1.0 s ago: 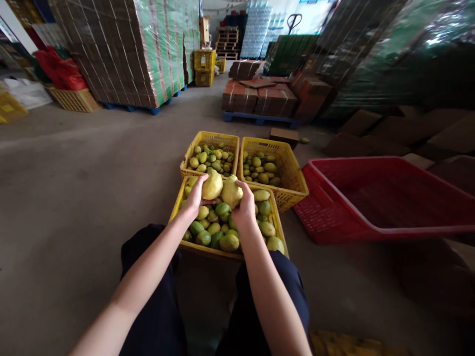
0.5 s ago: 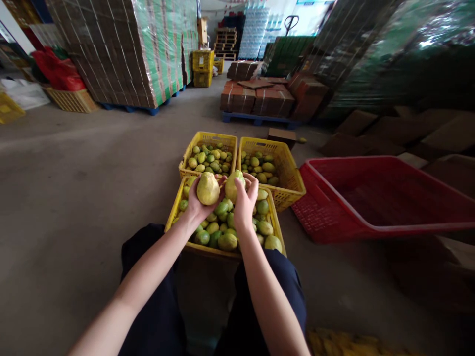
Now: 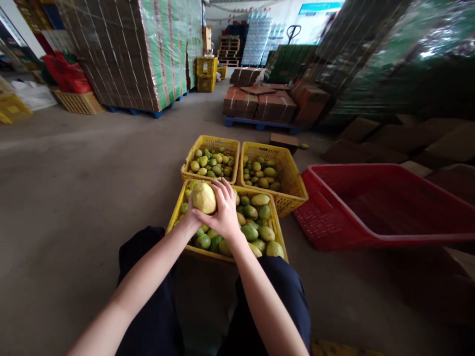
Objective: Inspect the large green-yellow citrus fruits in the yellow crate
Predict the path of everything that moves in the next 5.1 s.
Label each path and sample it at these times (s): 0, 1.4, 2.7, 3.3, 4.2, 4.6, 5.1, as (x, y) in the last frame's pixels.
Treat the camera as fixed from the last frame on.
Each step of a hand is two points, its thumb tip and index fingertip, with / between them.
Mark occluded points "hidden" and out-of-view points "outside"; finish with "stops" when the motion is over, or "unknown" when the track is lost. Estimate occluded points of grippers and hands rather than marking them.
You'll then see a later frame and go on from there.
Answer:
large yellow citrus fruit: (203, 198) (234, 188) (232, 195) (236, 197) (237, 201) (234, 199) (233, 189)
left hand: (198, 181)/(206, 186) (198, 175)/(202, 177) (197, 182)/(201, 176) (202, 176)/(208, 173) (201, 175)/(208, 180) (201, 178)/(207, 175) (199, 179)/(208, 173)
right hand: (190, 210)/(202, 185) (226, 186)/(236, 183) (238, 182)/(230, 183) (245, 180)/(235, 181) (246, 185)/(234, 186) (245, 182)/(234, 184) (243, 182)/(237, 180)

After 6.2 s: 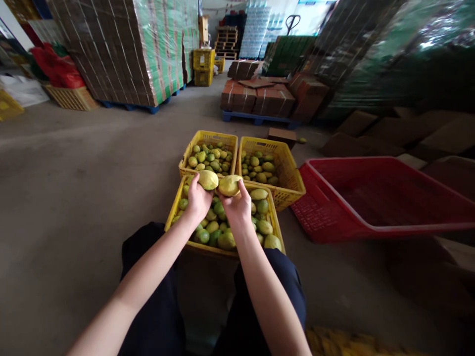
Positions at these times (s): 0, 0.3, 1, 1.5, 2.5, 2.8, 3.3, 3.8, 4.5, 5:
large yellow citrus fruit: (229, 185) (233, 182) (232, 192) (227, 195) (231, 193) (232, 192) (230, 193) (230, 195) (229, 195) (231, 192)
ridged green-yellow citrus fruit: (208, 180) (208, 177) (208, 189) (207, 191) (205, 186) (201, 184) (205, 184) (204, 185) (203, 185) (202, 181)
left hand: (198, 172)/(204, 164) (200, 172)/(197, 159) (203, 173)/(210, 171) (199, 177)/(202, 179) (197, 175)/(204, 173) stops

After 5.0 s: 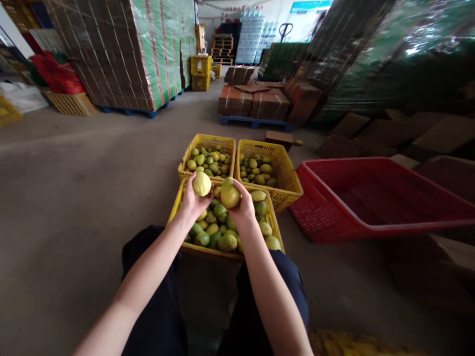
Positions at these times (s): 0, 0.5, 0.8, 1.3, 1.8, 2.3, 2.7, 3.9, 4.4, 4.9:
ridged green-yellow citrus fruit: (202, 184) (202, 189) (203, 192) (199, 196) (193, 198) (200, 195) stops
left hand: (196, 172)/(203, 175) (199, 175)/(207, 169) (202, 175)/(207, 175) (199, 178)/(202, 181) (192, 182)/(197, 181) (198, 180)/(202, 176) stops
right hand: (231, 179)/(232, 181) (236, 178)/(231, 181) (237, 175)/(229, 180) (229, 178)/(225, 181) (221, 178)/(218, 182) (230, 175)/(228, 182) (229, 176)/(228, 183) (228, 176)/(226, 182) (230, 179)/(227, 183) (231, 180)/(228, 183)

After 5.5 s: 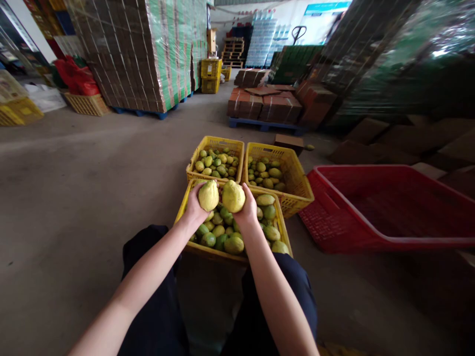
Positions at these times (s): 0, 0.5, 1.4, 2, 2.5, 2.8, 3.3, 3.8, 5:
right hand: (239, 182)/(235, 185) (240, 182)/(236, 186) (240, 188)/(237, 188) (240, 188)/(237, 189) (240, 192)/(237, 189) stops

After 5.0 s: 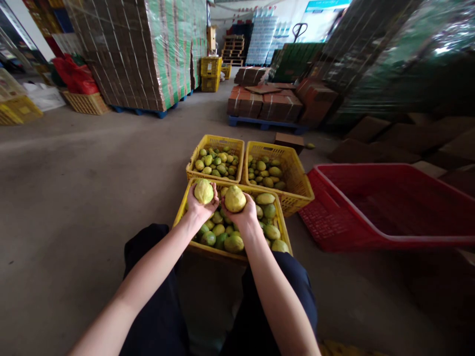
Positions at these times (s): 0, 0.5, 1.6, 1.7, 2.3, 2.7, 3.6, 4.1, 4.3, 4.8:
large yellow citrus fruit: (235, 200) (235, 200) (239, 198) (239, 199) (240, 198) (240, 198) (246, 194) stops
left hand: (198, 183)/(207, 179) (199, 184)/(208, 179) (207, 178)/(212, 175) stops
right hand: (239, 192)/(235, 189) (239, 192)/(235, 188) (242, 188)/(239, 185) (241, 188)/(239, 185) (243, 188)/(241, 186) (243, 189)/(241, 187) (252, 186)/(249, 184) (252, 181)/(252, 181) (254, 185)/(248, 181) (254, 180)/(244, 181)

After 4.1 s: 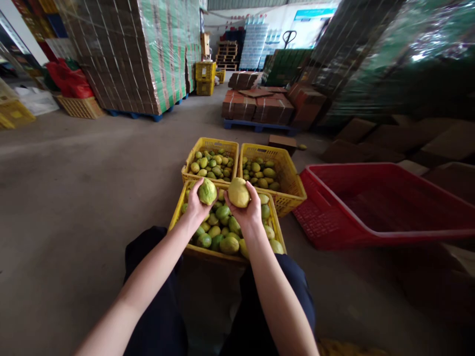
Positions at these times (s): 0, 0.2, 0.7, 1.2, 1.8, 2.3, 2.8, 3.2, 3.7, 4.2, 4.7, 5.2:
large yellow citrus fruit: (239, 193) (242, 195) (240, 195) (241, 195) (241, 196) (240, 196) (240, 196) (239, 197) (239, 196) (239, 196) (233, 194) (234, 203)
right hand: (244, 182)/(245, 182) (247, 187)/(241, 183) (247, 182)/(237, 183) (247, 182)/(238, 183) (247, 182)/(238, 183) (246, 182)/(237, 183) (246, 181)/(237, 183) (245, 181)/(237, 183) (245, 181)/(237, 184) (245, 182)/(237, 184) (235, 182)/(231, 184) (234, 194)/(233, 189)

